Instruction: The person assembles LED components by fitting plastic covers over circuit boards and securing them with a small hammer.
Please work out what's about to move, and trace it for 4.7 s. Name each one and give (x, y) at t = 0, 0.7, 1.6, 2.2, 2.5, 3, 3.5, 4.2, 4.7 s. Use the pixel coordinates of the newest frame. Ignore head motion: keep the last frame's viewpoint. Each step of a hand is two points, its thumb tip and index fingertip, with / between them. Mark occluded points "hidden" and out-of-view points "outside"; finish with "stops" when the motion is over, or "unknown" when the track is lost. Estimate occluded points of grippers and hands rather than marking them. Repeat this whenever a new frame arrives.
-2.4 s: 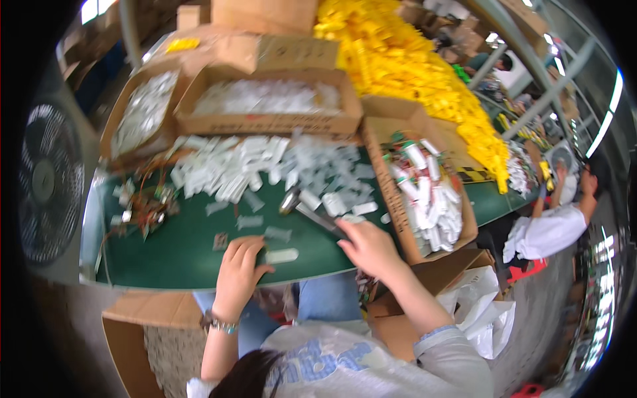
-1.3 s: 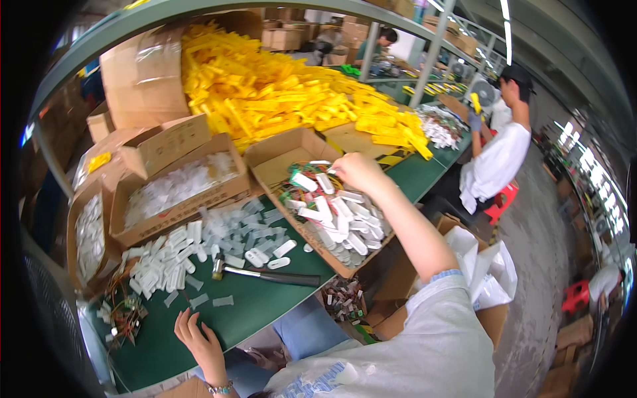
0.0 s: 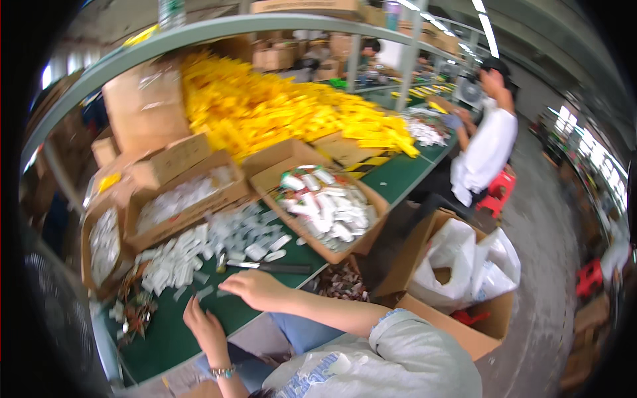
white plastic LED housing: hidden hidden hidden (193, 246) (234, 300) (239, 300) (239, 302) (248, 305) (244, 310)
green circuit board with wired LED strip: hidden hidden hidden hidden hidden hidden (107, 294) (194, 333) (193, 326)
left hand: (206, 315)/(194, 298) (184, 327)/(197, 329) (201, 326)/(189, 317) (192, 323)/(181, 314) (115, 320)/(111, 313) (122, 317)/(120, 317) (99, 288)/(100, 289) (241, 307)/(237, 301) (234, 318)/(231, 313)
right hand: (238, 294)/(225, 286) (245, 269)/(237, 269) (202, 237)/(201, 236) (197, 243)/(191, 239) (238, 300)/(225, 291) (256, 313)/(244, 306) (255, 311)/(242, 305) (257, 309)/(238, 293) (260, 312)/(245, 308)

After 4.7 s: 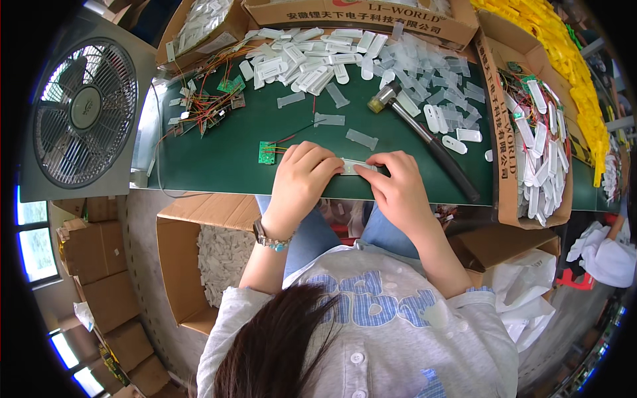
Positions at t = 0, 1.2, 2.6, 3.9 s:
green circuit board with wired LED strip: (273, 152) (274, 156) (284, 150) (287, 150)
left hand: (337, 170)/(338, 164) (329, 174)/(332, 169) (342, 177)/(349, 158) (347, 178)/(348, 151)
right hand: (373, 182)/(360, 167) (360, 184)/(353, 166) (367, 179)/(358, 170) (376, 179)/(372, 166)

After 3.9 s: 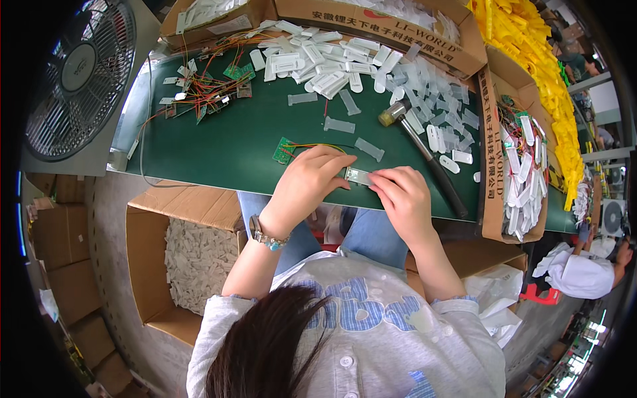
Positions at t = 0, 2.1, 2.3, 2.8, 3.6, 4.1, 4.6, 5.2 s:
small black-handled hammer: (421, 149) (421, 149) (421, 149) (421, 149) (421, 149) (421, 149) (421, 149) (477, 209)
left hand: (346, 185)/(352, 159) (347, 187)/(351, 164) (347, 189)/(352, 164) (348, 187)/(351, 160) (346, 187)/(347, 173) stops
right hand: (373, 189)/(372, 176) (365, 188)/(366, 176) (366, 187)/(367, 175) (363, 185)/(362, 173) (366, 196)/(360, 172) (374, 197)/(369, 167) (441, 194)/(450, 184) (456, 244)/(463, 233)

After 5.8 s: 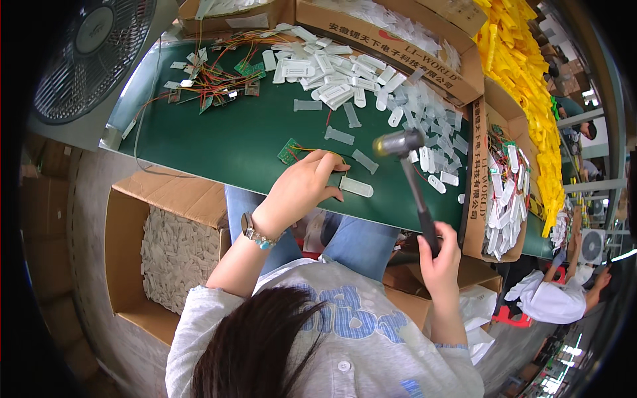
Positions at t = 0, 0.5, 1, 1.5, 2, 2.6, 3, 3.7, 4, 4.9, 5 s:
small black-handled hammer: (414, 184) (406, 165) stops
white plastic LED housing: (356, 187) (336, 182) (561, 91) hidden hidden hidden hidden hidden hidden hidden hidden
green circuit board with wired LED strip: (294, 151) (312, 161) hidden hidden hidden hidden hidden hidden hidden hidden hidden
translucent plastic cover: (357, 187) (336, 182) (561, 91) hidden hidden hidden hidden hidden hidden hidden hidden
white plastic LED housing: hidden hidden hidden hidden hidden (391, 87) (397, 88) (351, 197) (347, 196) stops
left hand: (339, 198)/(339, 166) (296, 161)/(307, 150) (289, 153)/(295, 136) (301, 157)/(310, 135) (307, 157)/(317, 137) (310, 158)/(318, 136) (314, 157)/(323, 135) (266, 98)/(269, 90) (246, 79)/(244, 75) outside outside
right hand: (420, 237)/(432, 222) (340, 197)/(340, 181) (559, 91)/(561, 81) (492, 111)/(490, 107) (393, 83)/(392, 81) (403, 95)/(399, 89) (408, 93)/(404, 84) (361, 205)/(353, 189) (360, 203)/(350, 188) (354, 203)/(352, 189) (352, 204)/(352, 190)

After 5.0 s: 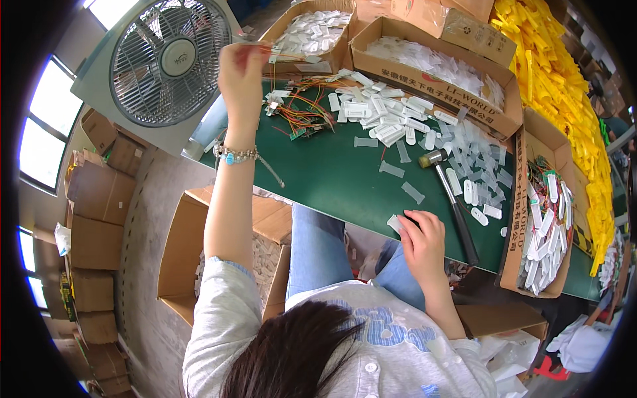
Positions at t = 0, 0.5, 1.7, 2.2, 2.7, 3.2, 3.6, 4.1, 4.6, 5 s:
brown circuit board with wired LED strip: (261, 51) (318, 129) (311, 173) (331, 189) (331, 187) (336, 194) (334, 192) (332, 196) (326, 206) (331, 196)
left hand: (255, 47)/(254, 45) (292, 114)/(298, 118) (355, 193)/(352, 189) (384, 219)/(378, 217) (374, 216)/(375, 211) (299, 321)/(326, 393) (370, 237)/(383, 226) (371, 227)/(377, 221) (367, 233)/(375, 225) (374, 229)/(383, 210)

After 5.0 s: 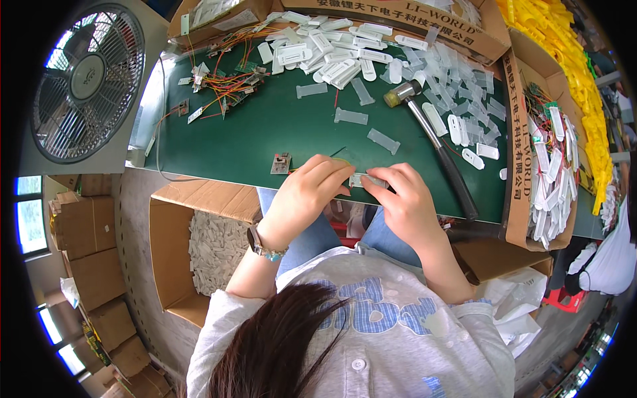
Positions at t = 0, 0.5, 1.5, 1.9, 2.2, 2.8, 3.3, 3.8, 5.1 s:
brown circuit board with wired LED strip: (284, 164) (290, 155) (293, 159) stops
translucent plastic cover: hidden hidden hidden hidden hidden hidden (468, 107) (390, 153) (377, 181)
left hand: (345, 192)/(351, 168) (348, 190)/(355, 164) (352, 191)/(359, 173) (353, 189)/(358, 172) (356, 190)/(362, 173) (354, 189)/(360, 174) (354, 189)/(360, 173) (352, 192)/(353, 165) (358, 193)/(356, 179)
right hand: (376, 196)/(367, 180) (377, 195)/(366, 180) (379, 194)/(368, 179) (449, 106)/(452, 102) (450, 103)/(453, 95) (466, 113)/(475, 107) (466, 111)/(471, 102) (408, 169)/(401, 153) (449, 179)/(464, 166)

